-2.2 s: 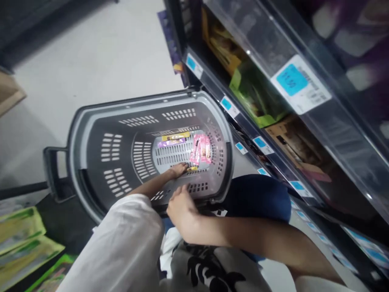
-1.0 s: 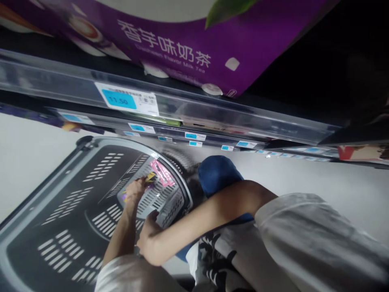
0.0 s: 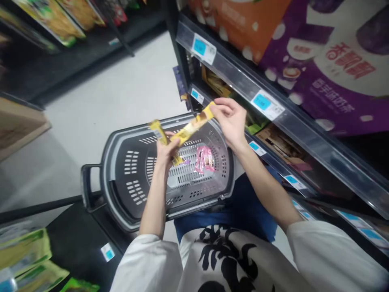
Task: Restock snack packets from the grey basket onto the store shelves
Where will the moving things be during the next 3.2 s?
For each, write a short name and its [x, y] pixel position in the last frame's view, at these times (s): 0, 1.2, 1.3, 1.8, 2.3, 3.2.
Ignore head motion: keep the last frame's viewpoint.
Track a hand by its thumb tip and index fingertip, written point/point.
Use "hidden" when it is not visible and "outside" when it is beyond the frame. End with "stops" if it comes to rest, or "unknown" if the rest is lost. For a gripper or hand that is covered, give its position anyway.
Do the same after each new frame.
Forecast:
yellow snack stick packet: [193, 126] [191, 120] [181, 124] [207, 104] [215, 105] [181, 122]
yellow snack stick packet: [163, 140] [150, 137] [155, 138] [177, 135] [183, 130] [176, 130]
left hand: [179, 140]/[173, 138] [146, 130]/[142, 133] [149, 135]/[147, 136] [161, 138]/[161, 130] [185, 147]/[184, 139] [188, 143]/[187, 137]
right hand: [206, 106]/[208, 105] [184, 141]/[184, 129] [176, 150]/[174, 134] [193, 122]/[198, 121] [210, 101]/[204, 111] [178, 143]/[183, 130]

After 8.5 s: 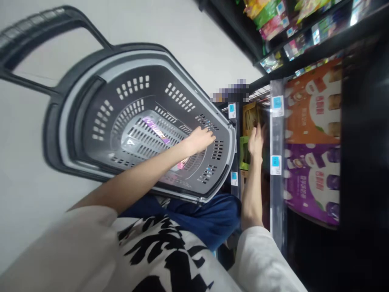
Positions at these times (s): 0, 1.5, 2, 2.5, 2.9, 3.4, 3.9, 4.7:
purple snack stick packet: [157, 131] hidden hidden [255, 145] [284, 157] [286, 165] [291, 172] [218, 227]

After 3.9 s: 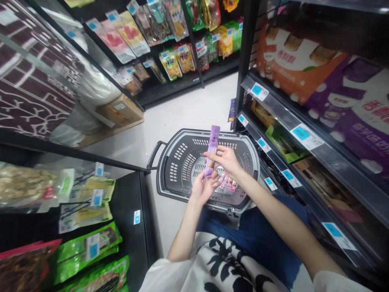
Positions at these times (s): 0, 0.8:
purple snack stick packet: [212, 151] [226, 215]
left hand: [208, 166]/[214, 166] [212, 221]/[210, 234]
right hand: [206, 154]/[208, 151] [228, 225]/[228, 220]

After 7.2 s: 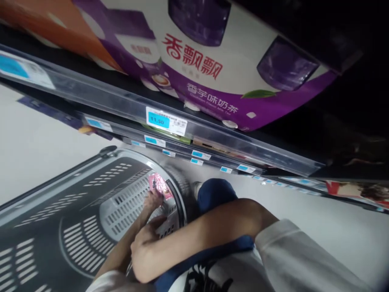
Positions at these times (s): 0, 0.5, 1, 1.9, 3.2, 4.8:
pair of pink snack packets: [156, 185] [157, 186] [124, 189] [62, 221] [85, 284] hidden
left hand: [162, 197]/[156, 194] [160, 195]/[158, 194] [128, 199]/[125, 201] [58, 246]/[87, 224] outside/[116, 281] outside/[172, 280]

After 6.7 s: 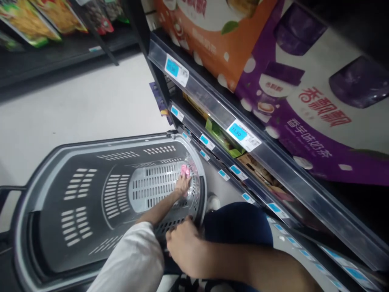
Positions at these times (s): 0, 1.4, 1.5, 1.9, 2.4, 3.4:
pink snack stick packet: [184, 171] [140, 165] [139, 167] [147, 158] [148, 159] [187, 166]
pink snack stick packet: [188, 173] [179, 146] [178, 152] [180, 150] [177, 152] [198, 158]
right hand: [171, 251]/[169, 240] [128, 162]/[139, 165] [125, 163]/[139, 170] [129, 165]/[142, 167] [129, 164]/[142, 167] [157, 189]/[151, 177]

